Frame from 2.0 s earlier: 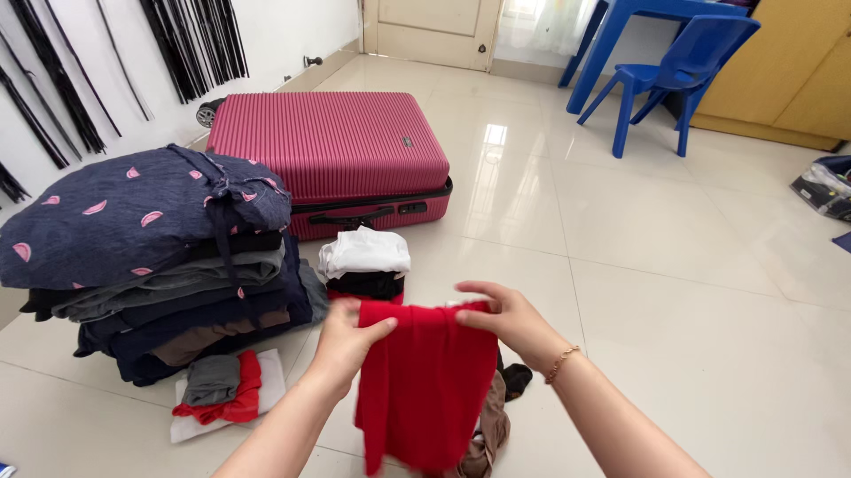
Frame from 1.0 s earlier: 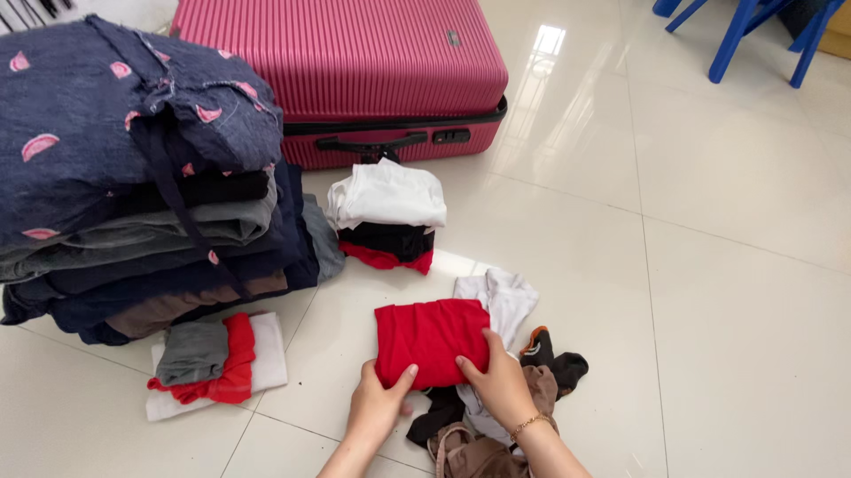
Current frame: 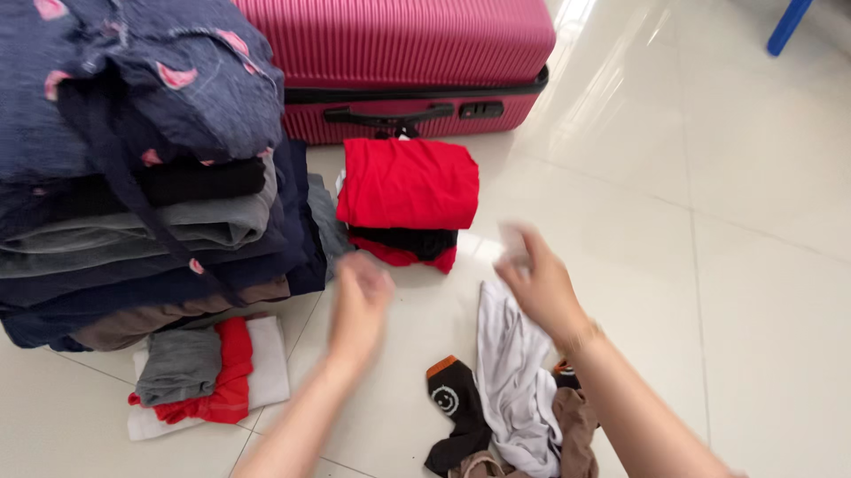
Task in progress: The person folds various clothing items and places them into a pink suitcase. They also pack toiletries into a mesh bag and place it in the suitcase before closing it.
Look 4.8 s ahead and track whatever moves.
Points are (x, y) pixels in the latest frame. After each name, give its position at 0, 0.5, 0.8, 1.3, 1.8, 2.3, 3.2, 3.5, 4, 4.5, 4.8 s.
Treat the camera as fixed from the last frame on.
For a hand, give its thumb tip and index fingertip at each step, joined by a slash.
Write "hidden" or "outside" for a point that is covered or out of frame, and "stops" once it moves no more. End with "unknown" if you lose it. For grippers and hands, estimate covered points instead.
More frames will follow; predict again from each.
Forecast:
white tank top: (516, 378) (523, 367) (576, 463) outside hidden hidden hidden hidden hidden outside (139, 427)
left hand: (383, 287)/(368, 272) (484, 335)/(489, 349) (538, 369)/(527, 331) (589, 349)/(583, 337) (409, 294)/(418, 271) (312, 295)/(354, 296) (412, 400)/(411, 348) (469, 371)/(461, 363) (463, 393)/(473, 331) (123, 385)/(86, 353) (213, 375)/(133, 367)
right hand: (502, 266)/(511, 234) (528, 368)/(532, 357) (543, 418)/(555, 386) (678, 409)/(685, 380) outside outside (765, 473)/(753, 402) (775, 429)/(731, 412) (584, 387)/(554, 363) (264, 370)/(293, 329) (333, 371)/(336, 339)

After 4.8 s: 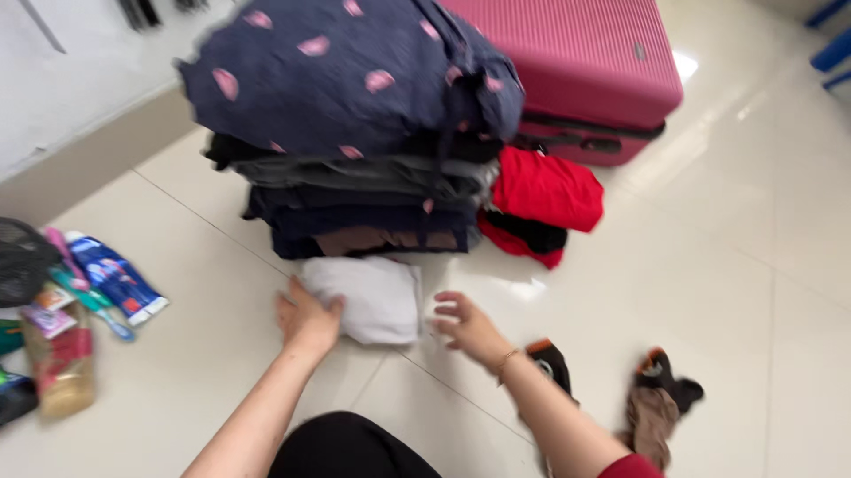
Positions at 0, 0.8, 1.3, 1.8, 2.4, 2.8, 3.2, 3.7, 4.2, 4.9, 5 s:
white tank top: (370, 299) (407, 325) stops
brown underwear: (652, 425) (592, 436) (641, 436) outside (636, 395) (658, 382) (651, 345) (590, 396) (573, 376) (605, 354) (639, 355)
left hand: (341, 302)/(286, 277) (566, 404)/(557, 381) (570, 389)/(555, 391) outside/(675, 450) (512, 380)/(521, 346) (499, 305)/(501, 272) (555, 285)/(525, 247) (511, 375)/(497, 370) (556, 414)/(571, 355) (639, 372)/(598, 324) (627, 344)/(582, 321)
right hand: (438, 325)/(440, 302) (654, 449)/(656, 445) (780, 441)/(770, 454) outside outside outside outside (741, 464)/(723, 454) (610, 434)/(617, 368) (681, 364)/(656, 325) (716, 371)/(686, 326)

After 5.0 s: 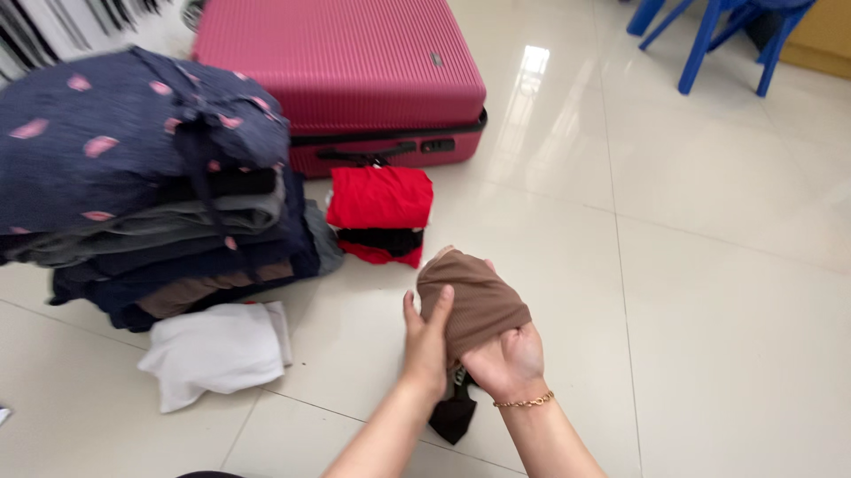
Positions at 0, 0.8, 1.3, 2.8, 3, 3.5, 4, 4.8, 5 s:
brown underwear: (472, 300) (167, 322) (168, 373) stops
pair of black and orange socks: (453, 409) (453, 409) (453, 409) (464, 384) (431, 396) (198, 359) (194, 329) (168, 323) (168, 323)
left hand: (444, 296)/(421, 288) (120, 331)/(108, 329) (328, 344)/(303, 319) (446, 387)/(463, 355) (386, 444)/(429, 403) (162, 419)/(153, 383) (128, 342)/(132, 308) (211, 330)/(199, 280) (220, 326)/(165, 248)
right hand: (506, 293)/(475, 263) (210, 302)/(231, 282) (424, 319)/(441, 294) (469, 367)/(448, 369) (457, 353)/(419, 365) (215, 357)/(225, 327) (198, 325)/(230, 291) (248, 334)/(243, 275) (279, 294)/(291, 211)

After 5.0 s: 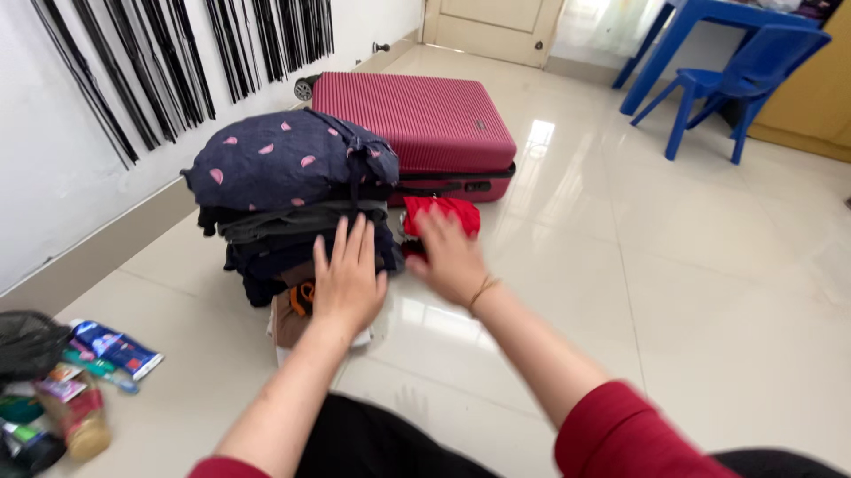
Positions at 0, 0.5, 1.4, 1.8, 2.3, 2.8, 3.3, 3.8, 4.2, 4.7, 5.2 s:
pink suitcase: (418, 130) (418, 130) (418, 130) (418, 130) (418, 130) (418, 130) (427, 141) (533, 157) (577, 194) (580, 217) (570, 206)
left hand: (383, 278)/(367, 226) (450, 190)/(421, 123) (446, 221)/(434, 189) (426, 181)/(411, 147) (464, 222)/(452, 199) (446, 191)/(432, 163) (452, 196)/(438, 174) (537, 218)/(524, 195) (549, 222)/(524, 218) (536, 235)/(521, 248) (525, 258)/(519, 243)
right hand: (413, 264)/(424, 215) (455, 159)/(475, 94) (506, 188)/(497, 157) (423, 154)/(414, 118) (492, 208)/(493, 188) (476, 207)/(478, 187) (497, 204)/(507, 208) (584, 250)/(592, 257) (572, 315)/(572, 315) (540, 311)/(545, 310) (555, 303)/(533, 269)

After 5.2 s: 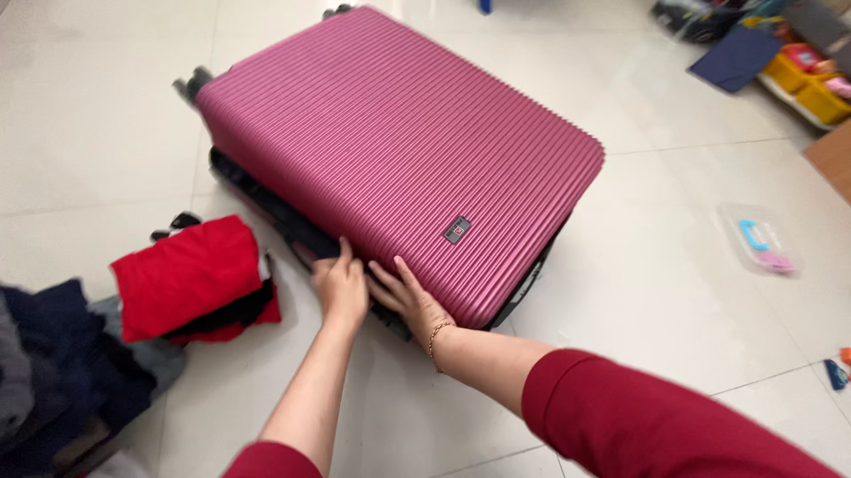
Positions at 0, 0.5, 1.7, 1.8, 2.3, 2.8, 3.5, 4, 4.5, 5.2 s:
red garment: (186, 276) (186, 276) (186, 276) (186, 276) (186, 276) (186, 276) (186, 276) (186, 276) (186, 276) (172, 264)
pink suitcase: (399, 170) (419, 203) (538, 242) (540, 244) (571, 250) (543, 241) (530, 232) stops
left hand: (360, 260)/(345, 233) (395, 314)/(348, 258) (416, 330)/(369, 307) (418, 327)/(384, 311) (622, 307)/(604, 242) (404, 413)/(379, 385) (400, 380)/(377, 342) (314, 369)/(306, 332) (229, 308)/(235, 273) (156, 349)/(148, 251)
right hand: (417, 327)/(374, 286) (499, 174)/(487, 163) (759, 253)/(743, 227) (739, 249)/(734, 231) (663, 150)/(634, 131) (529, 301)/(532, 251) (311, 310)/(302, 252) (281, 322)/(275, 276) (277, 281)/(273, 234) (226, 321)/(177, 244)

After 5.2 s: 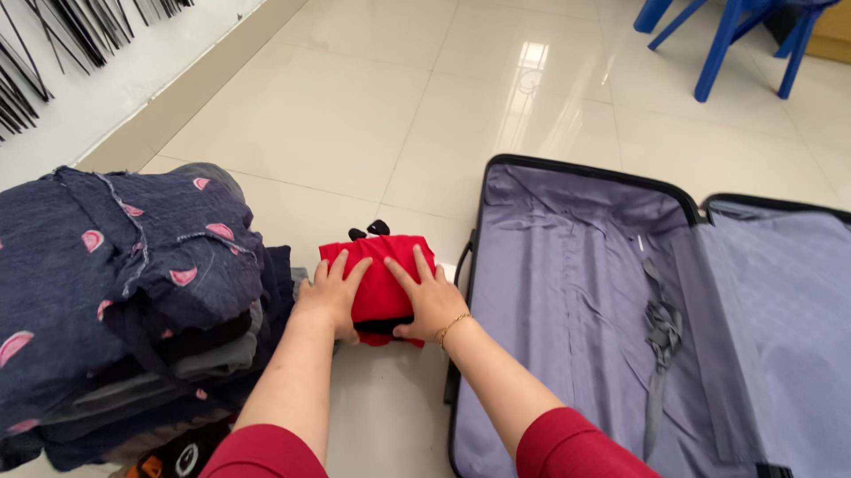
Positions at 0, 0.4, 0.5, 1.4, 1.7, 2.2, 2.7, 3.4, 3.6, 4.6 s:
red garment: (378, 275) (378, 265) (383, 259) (522, 415) (519, 438) stops
white folded garment: hidden (386, 291) (386, 291) (386, 291) (386, 291) (387, 275) (387, 273) (553, 408) (560, 447) (523, 438)
black folded garment: (380, 325) (380, 325) (380, 325) (380, 325) (380, 325) (380, 325) (380, 325) (380, 325) (380, 325) (384, 286)
left hand: (350, 342)/(366, 260) (353, 287)/(360, 254) (352, 279)/(358, 247) (499, 476)/(510, 451) (495, 382)/(505, 367) (363, 323)/(373, 253) (360, 297)/(378, 274) (531, 436)/(536, 426) (506, 473)/(509, 461) (369, 313)/(355, 285)
right hand: (402, 337)/(388, 261) (402, 285)/(388, 254) (405, 273)/(390, 245) (556, 468)/(527, 418) (512, 384)/(517, 371) (419, 322)/(403, 263) (424, 298)/(405, 270) (620, 450)/(558, 412) (603, 476)/(565, 453) (403, 310)/(410, 281)

